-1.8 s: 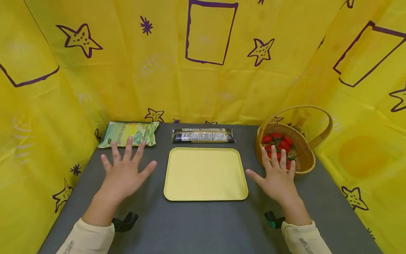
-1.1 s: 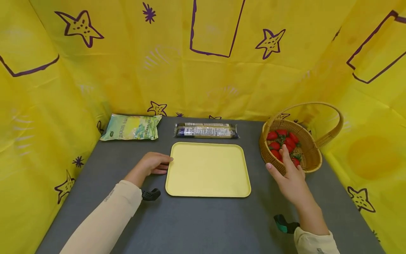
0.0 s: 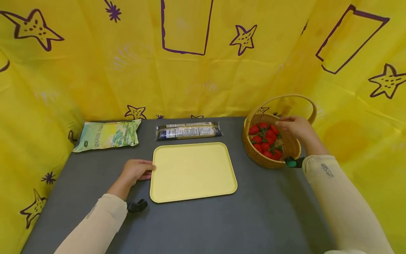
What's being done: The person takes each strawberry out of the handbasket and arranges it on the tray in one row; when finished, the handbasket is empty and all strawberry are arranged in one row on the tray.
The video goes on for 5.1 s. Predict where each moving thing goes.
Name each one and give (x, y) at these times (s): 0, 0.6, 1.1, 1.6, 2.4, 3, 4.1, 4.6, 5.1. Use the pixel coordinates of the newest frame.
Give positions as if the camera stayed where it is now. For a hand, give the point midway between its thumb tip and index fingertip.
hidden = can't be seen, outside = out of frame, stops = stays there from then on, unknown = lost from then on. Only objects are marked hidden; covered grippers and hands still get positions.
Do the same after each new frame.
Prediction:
red strawberry: (254, 130) (254, 130) (254, 129) (255, 128) (265, 132) (171, 157) (160, 156) stops
right hand: (276, 121) (258, 128) (253, 132) (254, 129) (267, 132) (170, 159) (173, 146) (265, 119) (273, 132)

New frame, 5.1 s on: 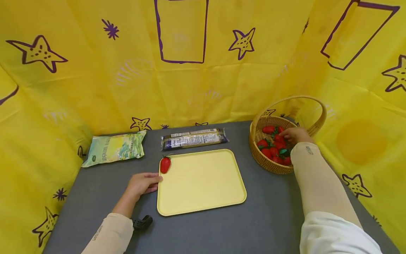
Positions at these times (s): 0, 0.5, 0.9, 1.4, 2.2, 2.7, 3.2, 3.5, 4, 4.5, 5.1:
red strawberry: (279, 139) (278, 138) (276, 137) (284, 126) (198, 157) (177, 161) (174, 164) stops
right hand: (281, 134) (278, 140) (274, 137) (282, 129) (198, 161) (176, 164) (173, 163) (192, 153) (274, 128) (285, 140) (283, 137)

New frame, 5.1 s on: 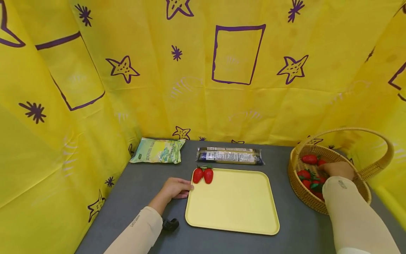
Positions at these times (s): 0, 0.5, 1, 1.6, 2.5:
red strawberry: (322, 163) (330, 161) (330, 170) (236, 179) (218, 176)
right hand: (329, 168) (339, 167) (333, 174) (236, 180) (215, 175)

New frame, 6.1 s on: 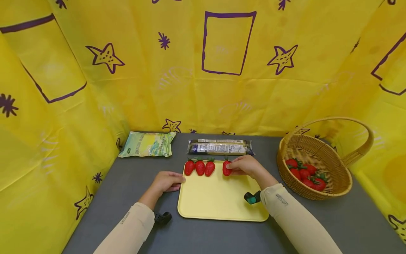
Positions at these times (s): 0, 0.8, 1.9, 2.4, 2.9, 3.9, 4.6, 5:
red strawberry: (311, 170) (311, 170) (311, 170) (311, 170) (309, 166) (289, 162) (232, 170) (230, 169)
right hand: (227, 168) (219, 167) (308, 152) (310, 168) (308, 168) (289, 160) (230, 166) (229, 165)

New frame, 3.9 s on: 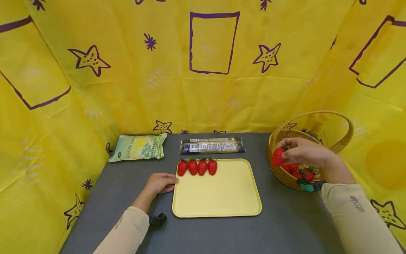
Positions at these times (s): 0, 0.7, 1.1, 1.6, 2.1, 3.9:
red strawberry: (278, 157) (225, 167) stops
red strawberry: (281, 158) (281, 158) (281, 158) (281, 158) (281, 158) (292, 146)
right hand: (278, 154) (223, 164) (222, 163) (226, 157) (284, 143) (293, 145)

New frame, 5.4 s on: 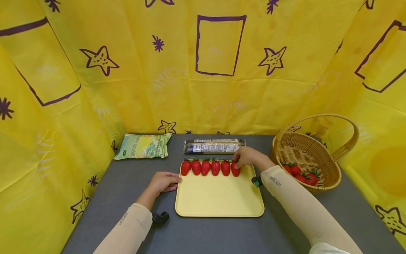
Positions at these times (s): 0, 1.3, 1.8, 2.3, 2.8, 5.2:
red strawberry: (296, 171) (296, 171) (296, 170) (300, 160) (268, 164) (245, 168)
right hand: (232, 166) (297, 163) (295, 170) (300, 156) (269, 161) (306, 168)

